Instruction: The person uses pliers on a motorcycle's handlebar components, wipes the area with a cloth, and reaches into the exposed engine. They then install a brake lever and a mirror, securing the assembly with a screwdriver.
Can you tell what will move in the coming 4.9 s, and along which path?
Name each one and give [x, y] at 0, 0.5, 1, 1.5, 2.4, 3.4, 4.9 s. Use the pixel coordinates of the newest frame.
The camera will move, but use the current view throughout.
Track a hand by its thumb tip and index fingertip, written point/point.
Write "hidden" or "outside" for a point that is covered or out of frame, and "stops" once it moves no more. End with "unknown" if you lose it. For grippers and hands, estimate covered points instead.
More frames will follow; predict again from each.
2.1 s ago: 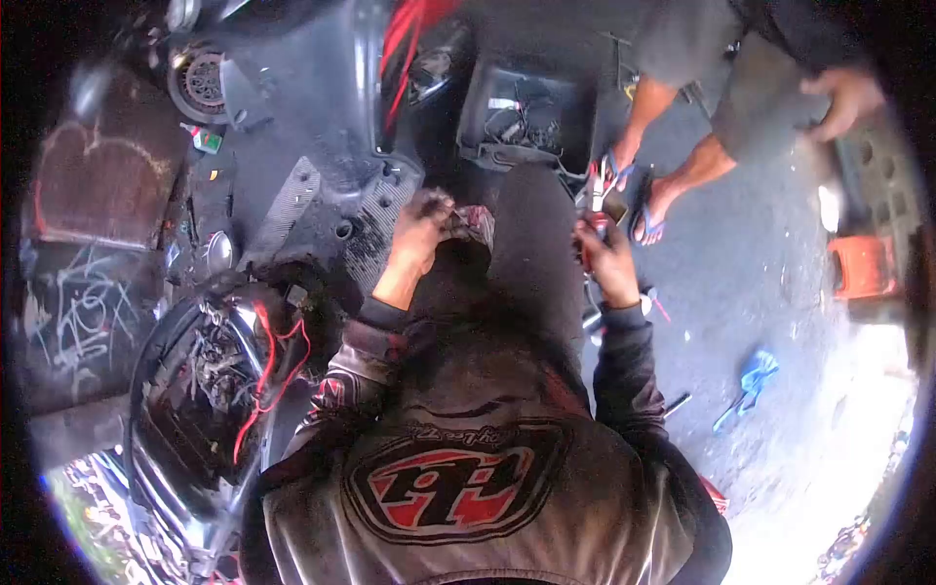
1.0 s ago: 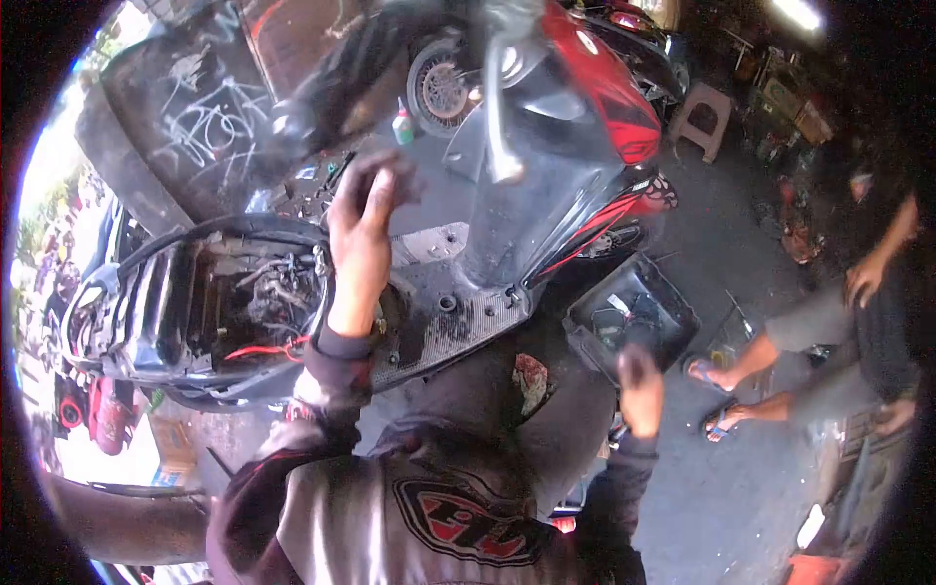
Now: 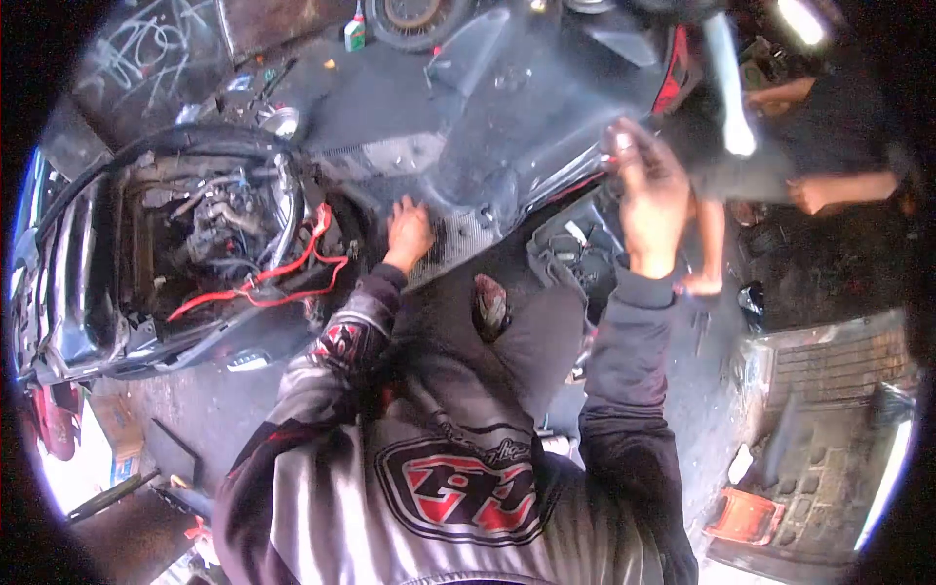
scooter handlebar with black throttle grip: hidden [642, 19] outside outside outside outside [715, 7]
left hand: [427, 225]/[422, 208] [490, 216]/[476, 209] [456, 85]/[460, 76] outside outside outside outside
right hand: [622, 137]/[620, 124] [627, 94]/[649, 76] outside outside [619, 11]/outside outside unknown

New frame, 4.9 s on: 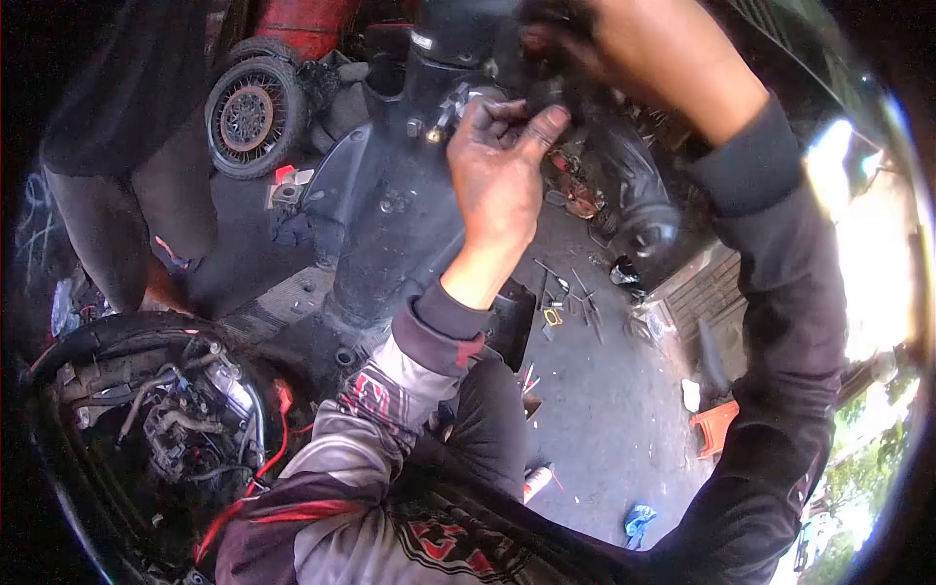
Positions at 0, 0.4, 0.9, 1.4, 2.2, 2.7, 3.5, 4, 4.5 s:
scooter handlebar with black throttle grip: [622, 161] [622, 155] [612, 137] [618, 136] [620, 146] [537, 118] [526, 107] [511, 102] [516, 107]
left hand: [562, 111]/[526, 108] [558, 108]/[530, 109] [559, 117]/[522, 107] [552, 114]/[530, 102] [562, 123]/[540, 88] [567, 139]/[559, 85] [552, 129]/[522, 97] [550, 135]/[530, 103] [524, 134]/[512, 85]
right hand: [571, 25]/[561, 12] [582, 29]/[568, 20] [696, 143]/[690, 121] [637, 211]/[649, 147] [629, 249]/[675, 178] [557, 148]/[544, 135] [562, 148]/[545, 151] [549, 144]/[537, 137] [574, 147]/[583, 128]

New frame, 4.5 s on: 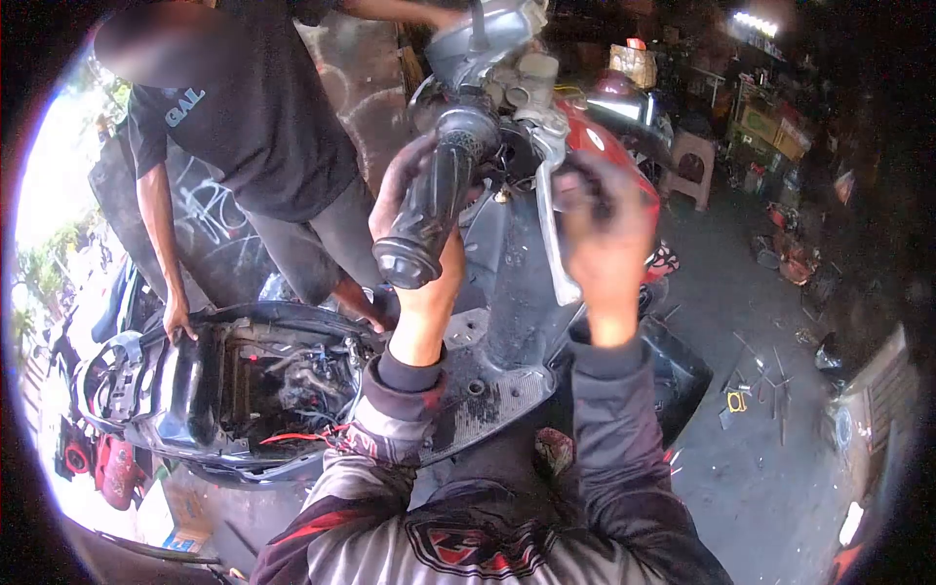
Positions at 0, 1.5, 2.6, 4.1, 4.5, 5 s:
scooter handlebar with black throttle grip: [446, 168] [440, 175] [455, 174] [423, 179] stops
left hand: [465, 188]/[437, 152] [473, 198]/[431, 165] [501, 179]/[445, 141] [467, 171]/[443, 155] [475, 171]/[424, 138] [477, 176]/[429, 144]
right hand: [556, 182]/[575, 156] [516, 127]/[511, 97] [515, 125]/[501, 102] [611, 202]/[596, 193] [524, 183]/[510, 174] [532, 181]/[514, 176]

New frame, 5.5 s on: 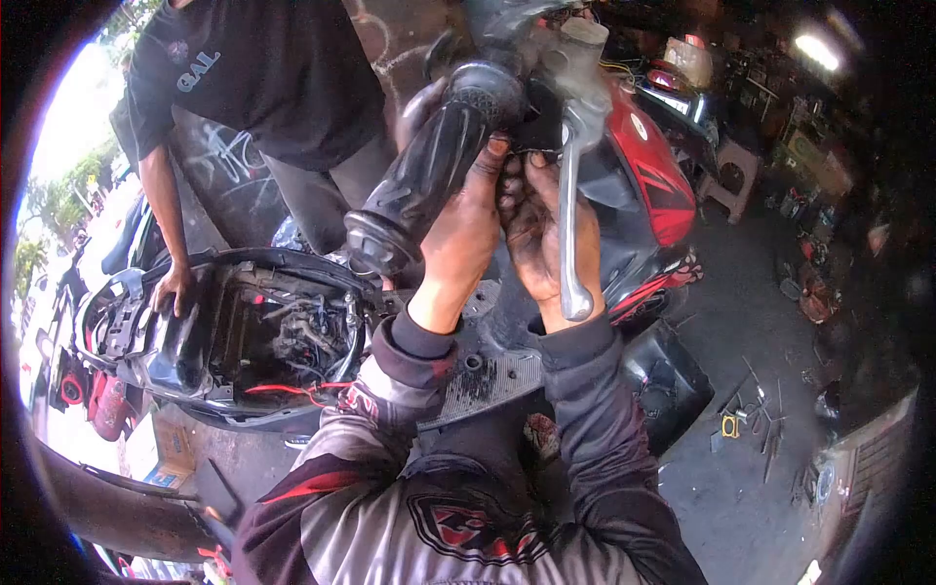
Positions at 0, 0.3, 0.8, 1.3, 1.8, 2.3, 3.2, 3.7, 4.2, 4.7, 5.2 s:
scooter handlebar with black throttle grip: [446, 146] [469, 141] [550, 83] [638, 50] [667, 58] [660, 55] [662, 60] [661, 56] [661, 60] [680, 71] [680, 72]
left hand: [496, 148]/[451, 112] [512, 152]/[468, 112] [585, 108]/[524, 49] [623, 88]/[566, 24] [597, 87]/[575, 20] [568, 38]/outside [577, 37]/outside [590, 71]/outside [565, 71]/outside [589, 77]/outside [555, 8]/[648, 15]
right hand: [538, 160]/[525, 152] [617, 177]/[616, 189] [557, 128]/[539, 75] [674, 84]/[695, 42] [623, 98]/[646, 77] [639, 78]/[636, 67] [644, 79]/[634, 64] [636, 81]/[646, 76] [614, 93]/[642, 82] [629, 85]/[633, 78] [613, 72]/[635, 63]

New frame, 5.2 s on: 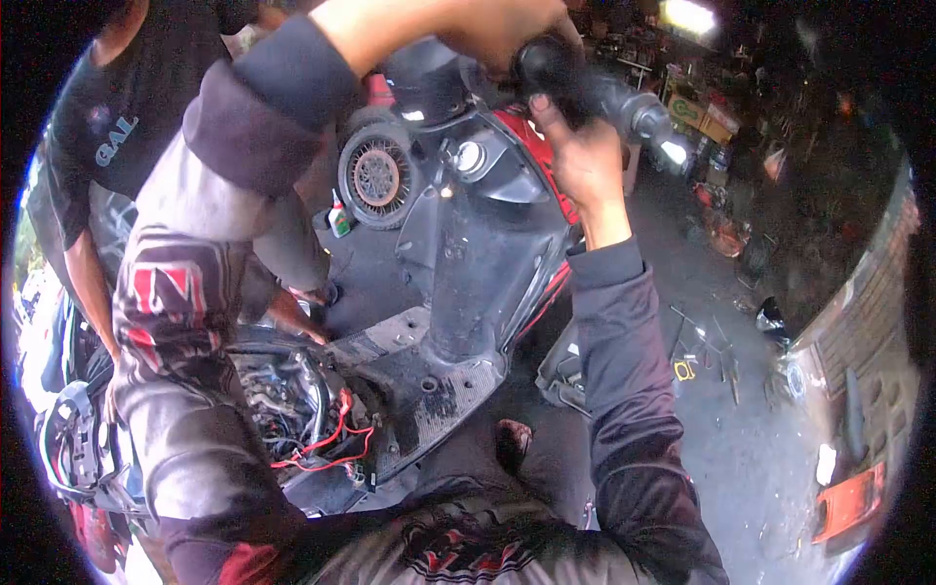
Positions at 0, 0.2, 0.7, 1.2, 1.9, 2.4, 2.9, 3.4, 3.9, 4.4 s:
scooter handlebar with black throttle grip: [592, 91] [593, 91] [577, 77] [567, 75] [562, 68] [579, 75] [595, 83] [613, 92] [602, 96] [563, 98]
right hand: [535, 98]/[546, 85] [592, 131]/[585, 117] [593, 113]/[620, 98] [537, 77]/[620, 67] [539, 95]/[621, 59] [574, 87]/[597, 72] unknown

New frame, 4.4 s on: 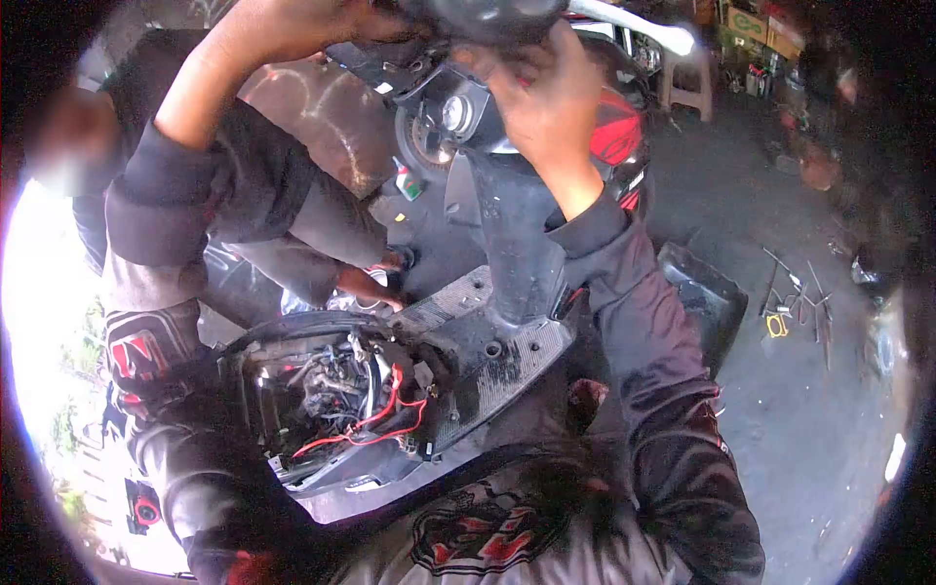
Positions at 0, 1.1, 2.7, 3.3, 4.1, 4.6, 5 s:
scooter handlebar with black throttle grip: [490, 15] [426, 18] hidden hidden hidden hidden hidden
left hand: [419, 18]/outside [390, 18]/outside [220, 378]/[192, 327] unknown
right hand: [473, 50]/[502, 33] [473, 55]/[493, 43] [409, 92]/[468, 39] [380, 261]/[385, 250] [302, 329]/[319, 319] [309, 336]/[319, 346] [292, 341]/[296, 340]

